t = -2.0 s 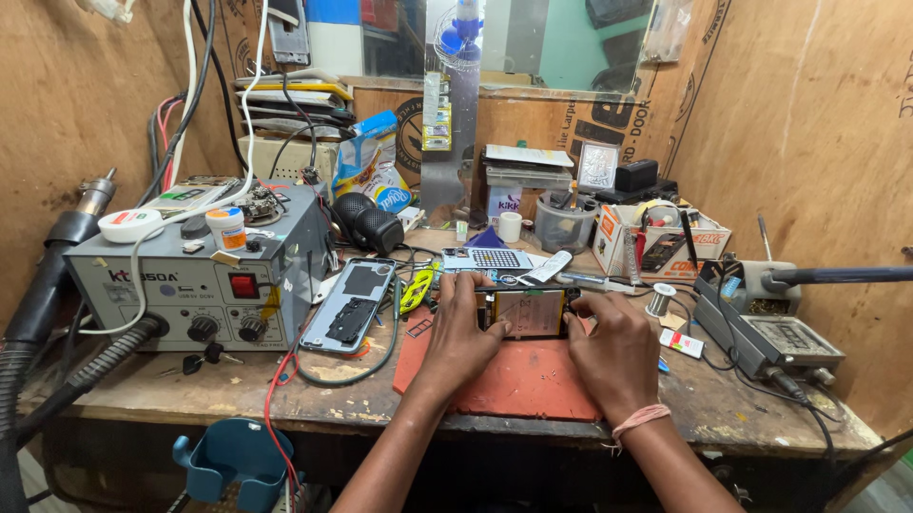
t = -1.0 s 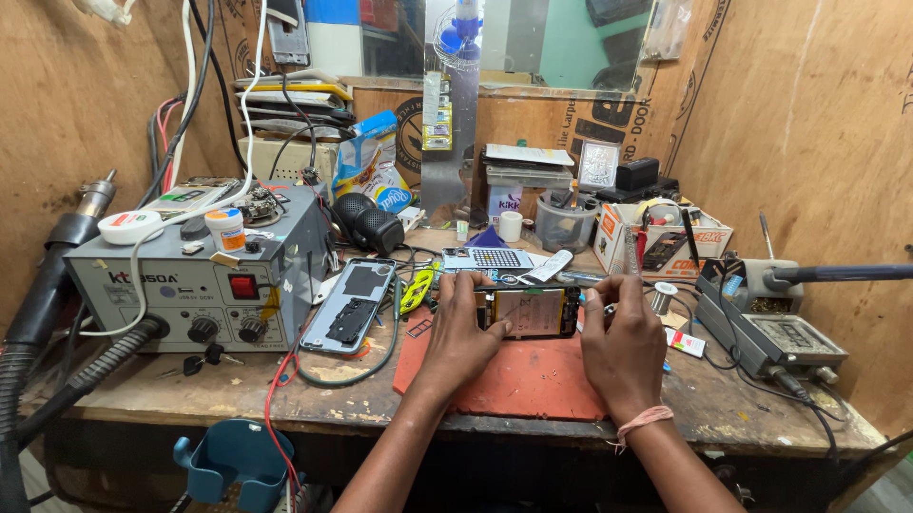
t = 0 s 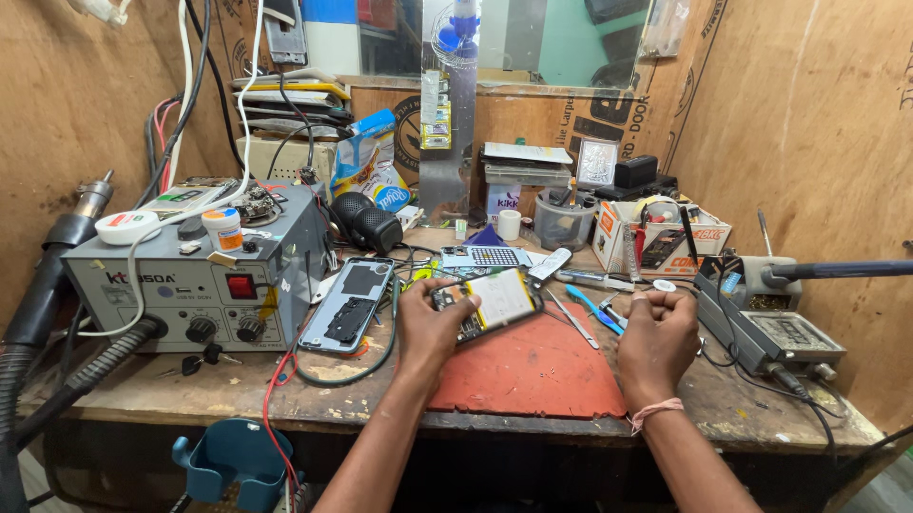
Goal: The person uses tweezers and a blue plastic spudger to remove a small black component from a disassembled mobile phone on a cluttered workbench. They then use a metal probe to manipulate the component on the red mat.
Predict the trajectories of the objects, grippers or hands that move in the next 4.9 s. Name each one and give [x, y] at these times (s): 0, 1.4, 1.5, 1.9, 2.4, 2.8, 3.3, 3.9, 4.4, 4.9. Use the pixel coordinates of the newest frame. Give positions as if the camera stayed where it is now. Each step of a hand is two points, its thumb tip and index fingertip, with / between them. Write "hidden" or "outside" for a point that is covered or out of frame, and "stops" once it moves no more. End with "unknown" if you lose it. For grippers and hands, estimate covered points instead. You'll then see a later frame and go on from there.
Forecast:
disassembled phone with exposed battery: [486, 302] [476, 324] [472, 328] [464, 336] [461, 325] stops
left hand: [478, 304]/[458, 290] [453, 319]/[440, 295] [451, 322]/[440, 295] [440, 326]/[419, 293] [441, 315]/[425, 283] [437, 319]/[421, 290] [436, 315]/[418, 287] [422, 311]/[408, 285] [420, 312]/[407, 285] [430, 312]/[419, 281]
right hand: [638, 295]/[645, 305] [553, 312]/[552, 306] [536, 323]/[542, 314] [526, 332]/[528, 323] [515, 322]/[510, 320] [503, 327]/[500, 321] [506, 322]/[500, 314] [506, 324]/[503, 312] [497, 333]/[507, 314] [497, 336]/[512, 322]

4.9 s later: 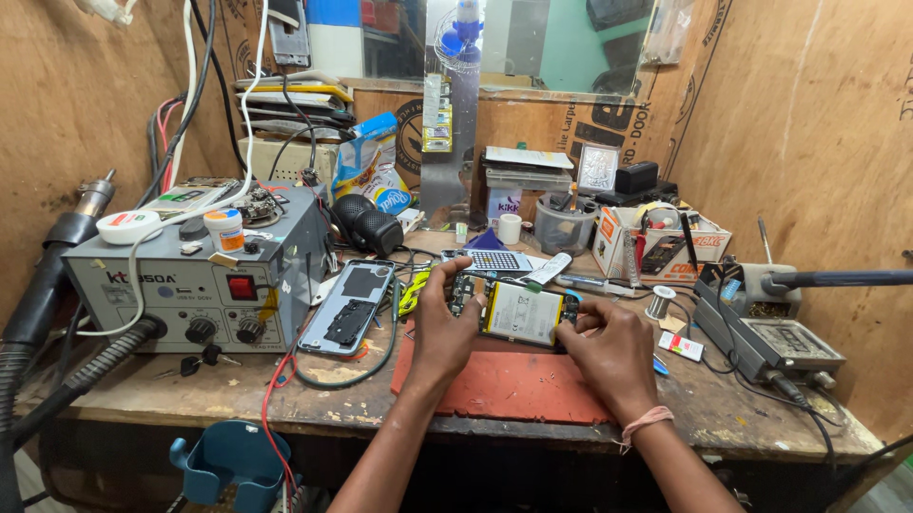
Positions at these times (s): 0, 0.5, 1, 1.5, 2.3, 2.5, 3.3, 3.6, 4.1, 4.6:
disassembled phone with exposed battery: [514, 311] [522, 316] [491, 326] [493, 320] [495, 315] [494, 319] [494, 325] stops
metal tweezers: hidden hidden hidden [612, 322] [571, 282] [584, 270] [600, 296] [595, 296] [594, 299] [585, 301]
left hand: [483, 298]/[469, 262] [487, 305]/[478, 268] [499, 328]/[471, 295] [517, 331]/[480, 287] [516, 323]/[484, 284] [513, 326]/[484, 290] [510, 333]/[484, 299] stops
right hand: [562, 325]/[577, 309] [567, 323]/[582, 316] [563, 326]/[552, 311] [646, 305]/[635, 292] [585, 308]/[589, 304] [588, 302]/[592, 299] [575, 307]/[575, 312] [571, 309]/[572, 315] [571, 310]/[574, 316] [571, 310]/[564, 321]

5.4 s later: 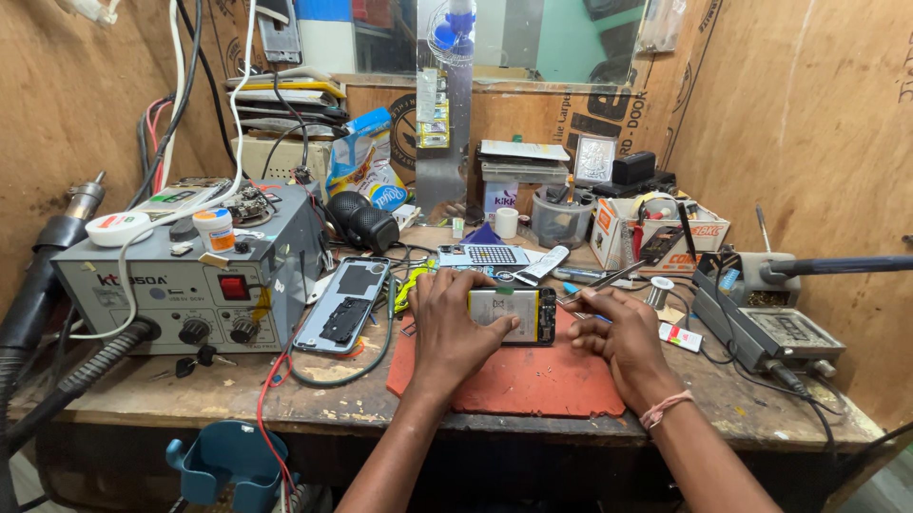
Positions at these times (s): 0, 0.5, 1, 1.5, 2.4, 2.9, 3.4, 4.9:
disassembled phone with exposed battery: [495, 315] [490, 315] [491, 314] [490, 315] [487, 313] [494, 306] [487, 296] [479, 300]
metal tweezers: [605, 281] [595, 269] [595, 269] [594, 271] [576, 267] [587, 239] [580, 219] [606, 259]
left hand: [514, 324]/[490, 289] [509, 324]/[484, 290] [508, 324]/[485, 288] [510, 326]/[486, 289] [508, 322]/[485, 283] [516, 318]/[492, 273] [511, 309]/[481, 265] [502, 308]/[469, 272]
right hand: [590, 292]/[583, 301] [570, 289]/[565, 300] [568, 288]/[563, 301] [566, 293]/[565, 301] [553, 293]/[556, 291] [574, 268]/[568, 296] [560, 249]/[564, 273] [569, 286]/[605, 269]

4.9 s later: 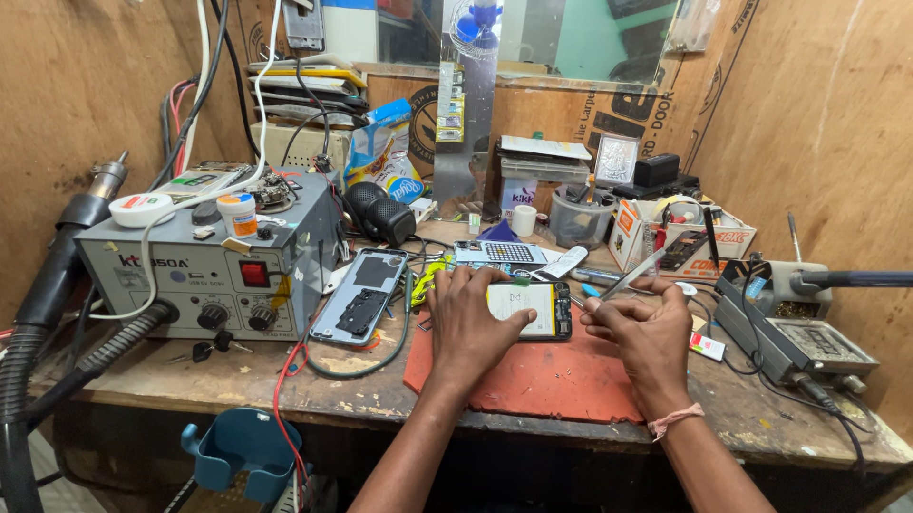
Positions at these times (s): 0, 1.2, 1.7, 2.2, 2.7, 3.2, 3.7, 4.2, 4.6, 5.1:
metal tweezers: [628, 279] [608, 291] [604, 291] [613, 297] [614, 299] [610, 300] [614, 289] [616, 288] [617, 294] [590, 321]
right hand: [593, 301]/[626, 287] [599, 295]/[593, 297] [595, 297]/[589, 300] [607, 300]/[598, 306] [609, 303]/[597, 307] [607, 306]/[596, 309] [616, 294]/[604, 292] [615, 293]/[604, 292] [615, 296]/[607, 300] [606, 316]/[590, 304]

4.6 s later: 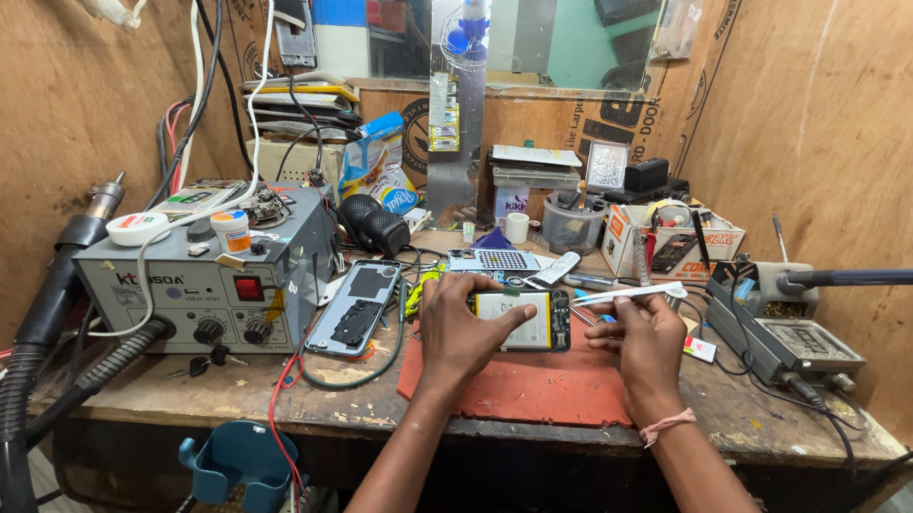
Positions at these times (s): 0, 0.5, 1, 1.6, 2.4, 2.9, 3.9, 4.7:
disassembled phone with exposed battery: [506, 321] [503, 322] [498, 323] [498, 322] [485, 332] [484, 333] [475, 332] [473, 334]
metal tweezers: [625, 294] [596, 323] [582, 320] hidden hidden hidden hidden [542, 345]
flat metal pry probe: [582, 316] [582, 316] [582, 316] [582, 316] hidden hidden [515, 320] [541, 317]
left hand: [531, 312]/[495, 296] [528, 316]/[494, 298] [522, 315]/[488, 296] [521, 316]/[488, 296] [509, 324]/[478, 306] [506, 327]/[476, 309] [496, 326]/[466, 310] [495, 328]/[465, 310]
right hand: [622, 296]/[614, 301] [613, 317]/[596, 305] [590, 311]/[594, 307] [576, 322]/[586, 313] [563, 324]/[562, 318] [545, 328]/[547, 323] [552, 308]/[549, 298] [558, 314]/[562, 297]

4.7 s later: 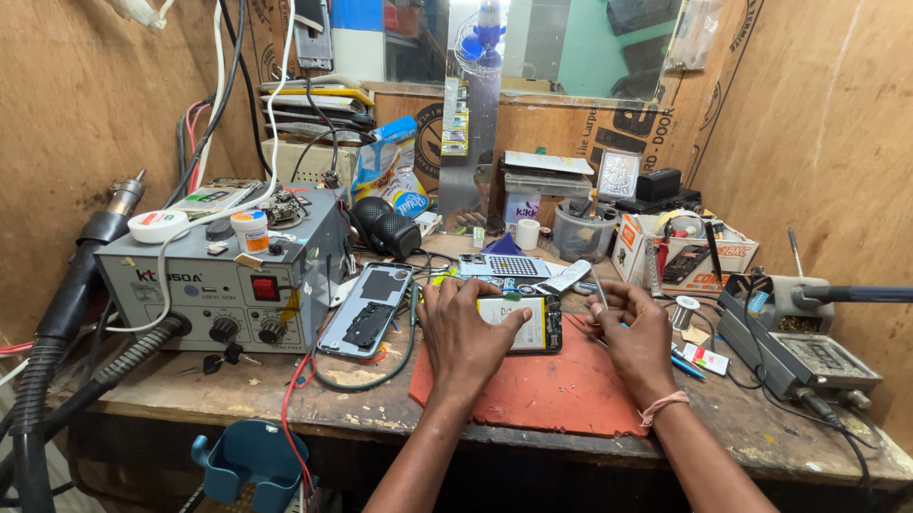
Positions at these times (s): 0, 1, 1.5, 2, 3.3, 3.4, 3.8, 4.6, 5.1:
flat metal pry probe: [601, 295] [597, 292] [602, 296] [626, 305] [619, 295] [619, 295] [619, 296] [615, 298] [612, 292]
left hand: [527, 317]/[493, 297] [517, 321]/[494, 295] [518, 321]/[495, 297] [517, 321]/[494, 297] [531, 326]/[509, 303] stops
right hand: [595, 303]/[599, 285] [605, 299]/[604, 289] [604, 302]/[613, 309] [638, 282]/[615, 299] [619, 291]/[605, 295] [617, 292]/[604, 296] [617, 291]/[606, 297] [607, 297]/[604, 297] [605, 291]/[592, 297]

